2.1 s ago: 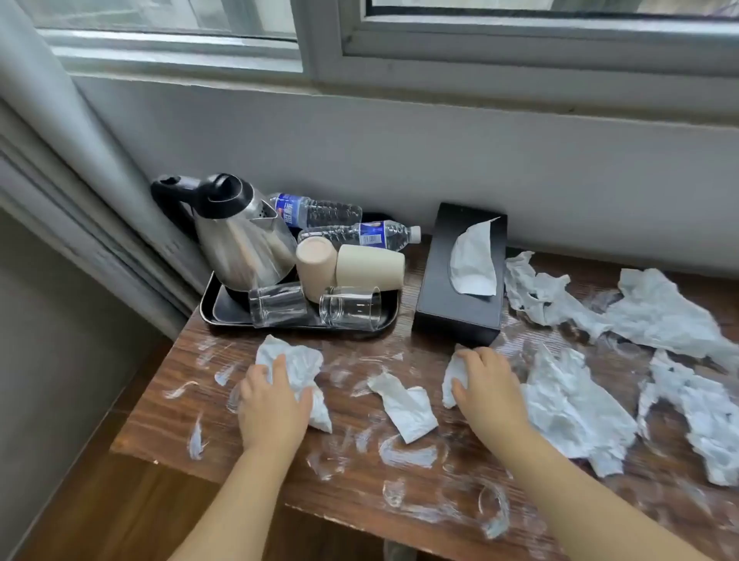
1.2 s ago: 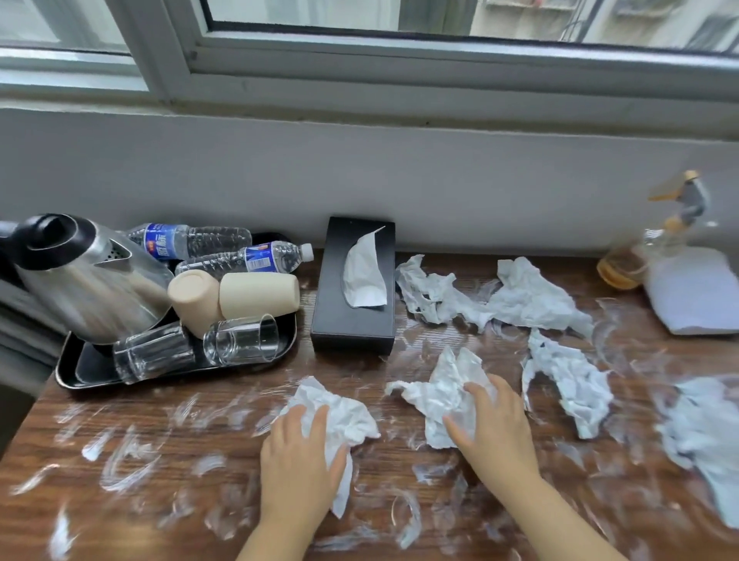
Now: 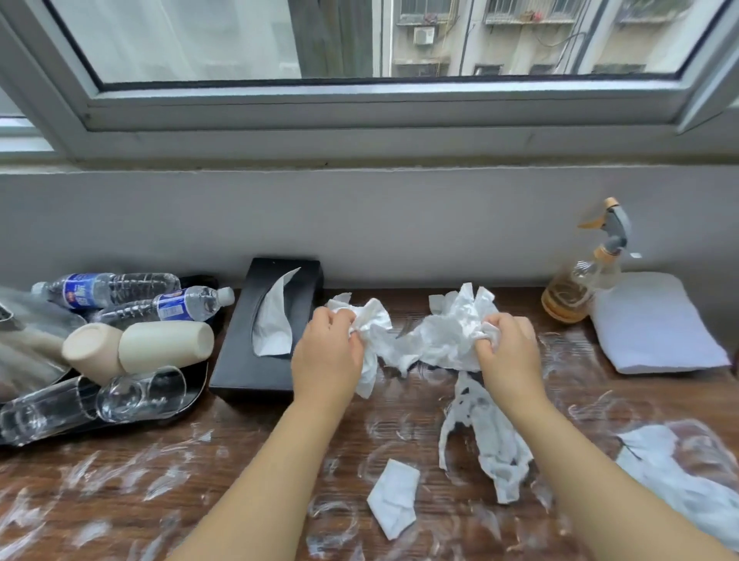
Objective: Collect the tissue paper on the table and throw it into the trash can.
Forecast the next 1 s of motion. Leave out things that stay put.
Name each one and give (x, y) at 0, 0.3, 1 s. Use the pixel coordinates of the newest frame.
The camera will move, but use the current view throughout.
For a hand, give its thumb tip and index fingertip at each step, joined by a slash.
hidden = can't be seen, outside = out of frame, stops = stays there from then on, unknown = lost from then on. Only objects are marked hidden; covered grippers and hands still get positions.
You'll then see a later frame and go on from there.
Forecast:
crumpled white tissue: (367, 330) (373, 331) (407, 307)
left hand: (350, 332)/(349, 321) (389, 342)/(363, 311) (383, 325)/(385, 298)
right hand: (486, 336)/(482, 321) (449, 336)/(467, 320) (412, 313)/(426, 286)

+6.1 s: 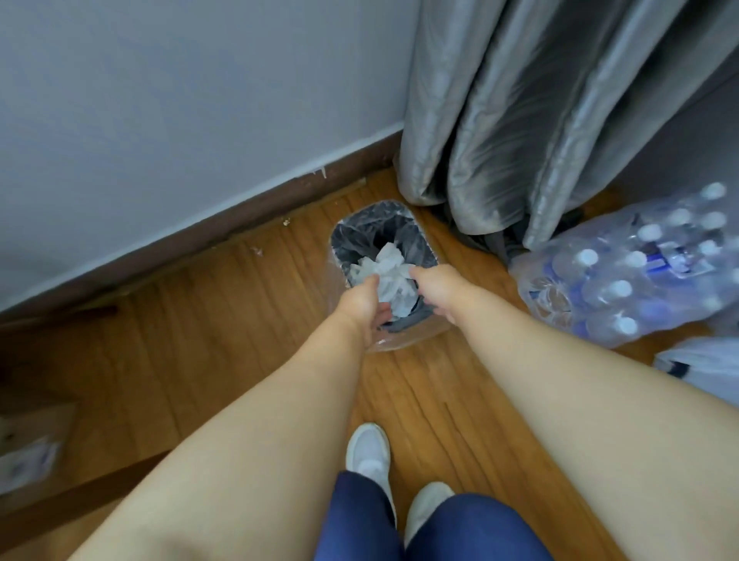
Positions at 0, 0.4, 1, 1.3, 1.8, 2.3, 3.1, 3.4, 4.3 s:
left hand: (378, 275)/(381, 292) (298, 539)/(285, 525) unknown
right hand: (407, 265)/(415, 280) (471, 456)/(474, 446) outside outside unknown

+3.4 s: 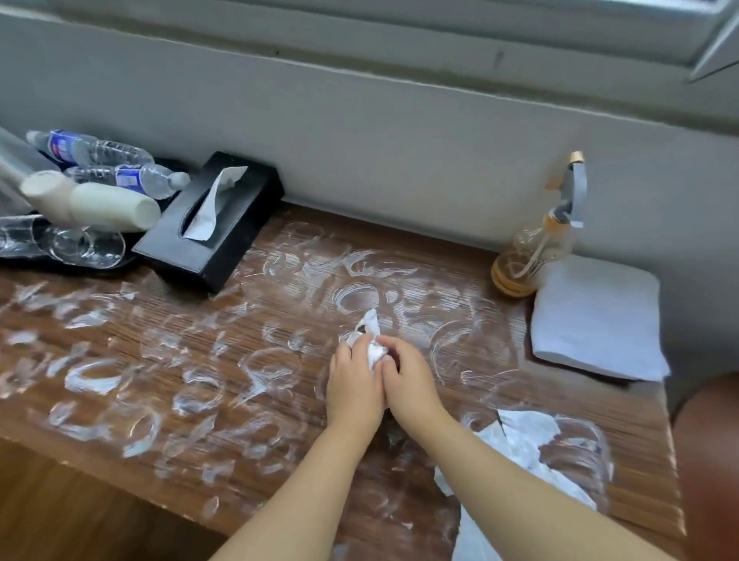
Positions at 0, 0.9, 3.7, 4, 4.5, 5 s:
large white tissue: (520, 457) (511, 457) outside outside outside outside
left hand: (379, 356)/(374, 333) (548, 516)/(493, 440) outside outside unknown
right hand: (386, 357)/(375, 338) (550, 479)/(540, 435) unknown

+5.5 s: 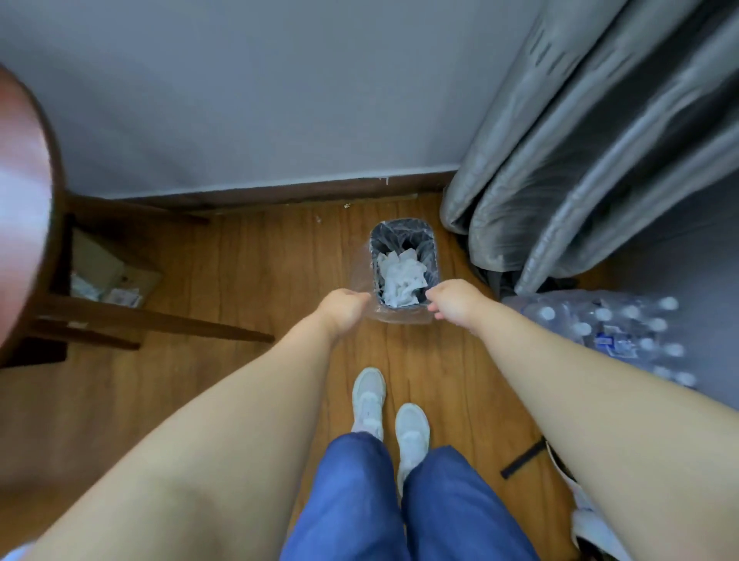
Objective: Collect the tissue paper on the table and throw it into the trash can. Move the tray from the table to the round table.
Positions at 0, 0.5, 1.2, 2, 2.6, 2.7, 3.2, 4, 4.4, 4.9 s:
left hand: (369, 295)/(365, 302) (164, 501)/(177, 500) outside outside outside outside outside outside outside outside
right hand: (432, 293)/(429, 303) (404, 400)/(406, 387) outside outside outside outside outside outside outside outside

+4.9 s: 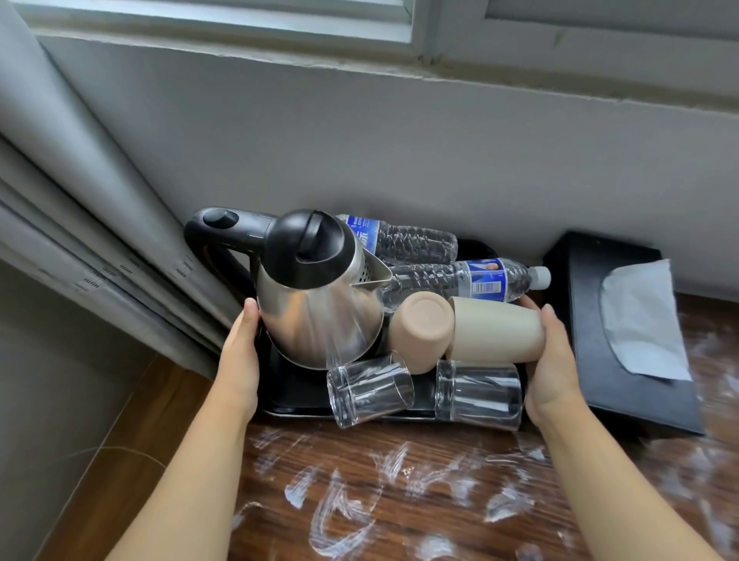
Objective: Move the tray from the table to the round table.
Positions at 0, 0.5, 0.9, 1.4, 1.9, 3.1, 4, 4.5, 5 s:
black tray with kettle, cups and bottles: (390, 341) (391, 341) (432, 362) (628, 480) outside outside outside outside outside
left hand: (257, 297)/(288, 294) (232, 300)/(268, 300) (253, 332)/(296, 306) (501, 410)/(549, 434) outside unknown
right hand: (547, 305)/(516, 291) (578, 295)/(544, 278) (702, 349)/(642, 318) outside unknown

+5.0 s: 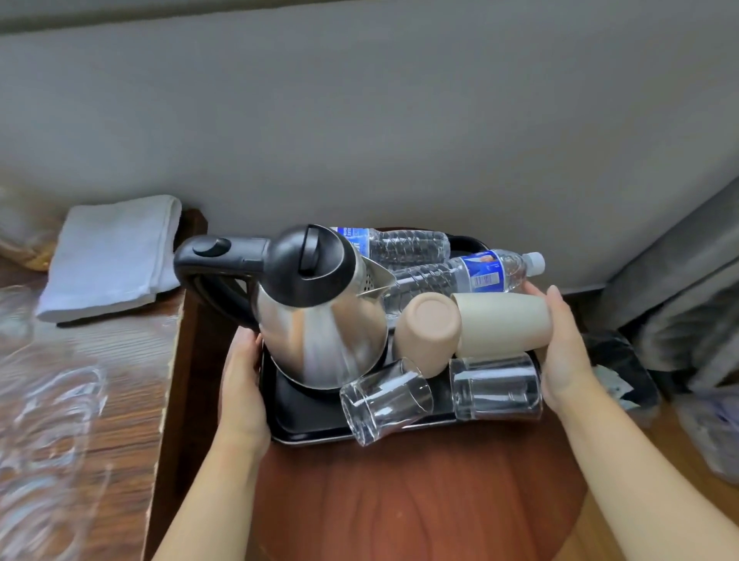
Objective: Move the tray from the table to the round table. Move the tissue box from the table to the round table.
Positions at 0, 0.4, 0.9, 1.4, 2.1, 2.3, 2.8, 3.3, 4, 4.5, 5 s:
black tray with kettle, cups and bottles: (398, 347) (397, 338) (398, 329) (395, 304) (395, 304) (395, 304) (395, 304) hidden hidden hidden hidden
left hand: (252, 331)/(284, 316) (264, 322)/(297, 315) (265, 311)/(293, 308) (279, 403)/(273, 387) outside outside outside unknown
right hand: (553, 285)/(517, 276) (540, 274)/(511, 267) (536, 267)/(507, 264) (541, 344)/(528, 339) (439, 521)/(435, 537) outside outside outside outside outside outside

